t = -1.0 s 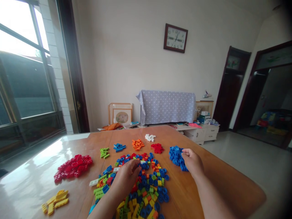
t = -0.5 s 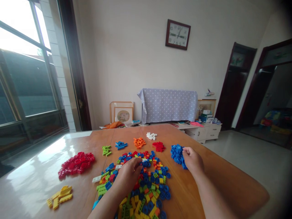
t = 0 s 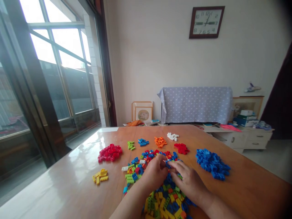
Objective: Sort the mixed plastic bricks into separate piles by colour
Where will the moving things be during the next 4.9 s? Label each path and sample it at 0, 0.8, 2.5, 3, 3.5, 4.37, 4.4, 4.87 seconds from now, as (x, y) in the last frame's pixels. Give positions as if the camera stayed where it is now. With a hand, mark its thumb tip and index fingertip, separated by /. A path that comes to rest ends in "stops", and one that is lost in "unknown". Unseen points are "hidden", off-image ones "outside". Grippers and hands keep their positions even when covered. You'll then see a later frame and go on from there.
round blue brick: (167, 164) (217, 156) hidden hidden hidden hidden hidden hidden
left hand: (165, 171)/(168, 163) (163, 161)/(163, 161) (149, 164)/(151, 164) (138, 155)/(140, 155) unknown
right hand: (175, 171)/(169, 164) (219, 157)/(219, 155) (192, 155)/(190, 156) (192, 155)/(190, 157) stops

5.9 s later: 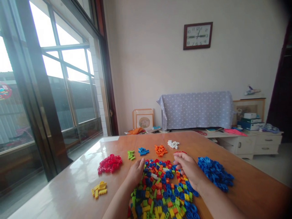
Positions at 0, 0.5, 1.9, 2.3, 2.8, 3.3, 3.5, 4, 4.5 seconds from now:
round blue brick: hidden hidden hidden hidden (177, 171) (198, 177) hidden hidden hidden
left hand: (145, 158)/(146, 164) (144, 159)/(144, 165) (152, 167)/(152, 165) (164, 174)/(162, 170) (160, 170)/(159, 168) (155, 166)/(155, 165) (151, 163)/(151, 162) (140, 159)/(139, 158) (140, 161)/(139, 162)
right hand: (177, 157)/(174, 157) (175, 170)/(175, 175) (168, 176)/(165, 173) (165, 180)/(161, 174) (179, 175)/(176, 173) (195, 167)/(191, 167) (192, 167)/(188, 167) (193, 166)/(193, 170) (188, 168)/(187, 172)

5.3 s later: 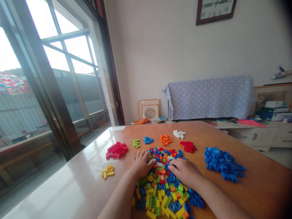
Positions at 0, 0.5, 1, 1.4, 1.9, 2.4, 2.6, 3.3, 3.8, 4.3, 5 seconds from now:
left hand: (156, 161)/(151, 153) (151, 155)/(148, 150) (157, 162)/(155, 156) (153, 158)/(156, 156) (159, 167)/(161, 165) (156, 162)/(158, 160) (159, 154)/(159, 152) (164, 140)/(163, 139) (164, 140)/(163, 139) (148, 152)/(146, 150) (129, 165)/(134, 162)
right hand: (171, 166)/(172, 169) (171, 165)/(172, 168) (170, 169)/(168, 167) (173, 164)/(169, 162) (179, 155)/(176, 158) (184, 147)/(179, 152) (186, 146)/(182, 150) (192, 142)/(187, 145) (191, 142)/(187, 147) (181, 153)/(181, 158) (173, 167)/(169, 166)

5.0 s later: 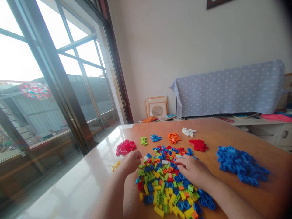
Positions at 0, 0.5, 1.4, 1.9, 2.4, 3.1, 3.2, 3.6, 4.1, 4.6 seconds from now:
left hand: (137, 162)/(141, 159) (140, 169)/(138, 166) (140, 148)/(140, 147) (142, 148)/(142, 147) unknown
right hand: (181, 165)/(176, 164) (180, 162)/(176, 161) (181, 159)/(177, 161) (181, 159)/(177, 162) (181, 158)/(179, 162) (181, 157)/(178, 162) (181, 157)/(179, 161) (181, 157)/(178, 160) (183, 156)/(183, 162) (184, 168)/(186, 170)

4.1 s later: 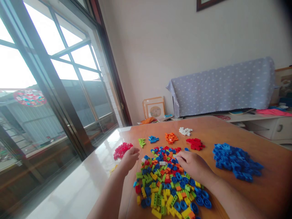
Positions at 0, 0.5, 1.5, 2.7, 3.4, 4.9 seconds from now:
round red brick: hidden (140, 160) (124, 150) hidden hidden hidden
left hand: (139, 155)/(140, 152) (146, 162)/(146, 158) (127, 151)/(127, 149) unknown
right hand: (179, 156)/(179, 162) (180, 167)/(182, 170) (176, 162)/(177, 166) (177, 160)/(177, 165) (175, 162)/(176, 167) (230, 145)/(230, 142)

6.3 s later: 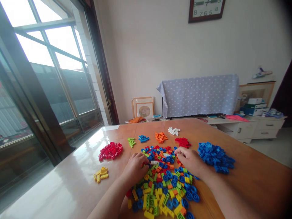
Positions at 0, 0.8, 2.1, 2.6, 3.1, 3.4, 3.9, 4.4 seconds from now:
round blue brick: hidden (160, 166) (214, 148) hidden hidden hidden hidden hidden
left hand: (147, 167)/(150, 165) (156, 170)/(160, 170) (145, 158)/(147, 159) (143, 157)/(144, 158) (144, 158)/(145, 159) (141, 158)/(143, 158) (145, 161)/(143, 154) (145, 164)/(147, 159)
right hand: (178, 154)/(175, 155) (160, 170)/(159, 172) (214, 150)/(214, 147) (225, 160)/(223, 158) (221, 156)/(219, 154) (182, 183)/(179, 166) (164, 215)/(158, 179) (145, 190)/(143, 169)

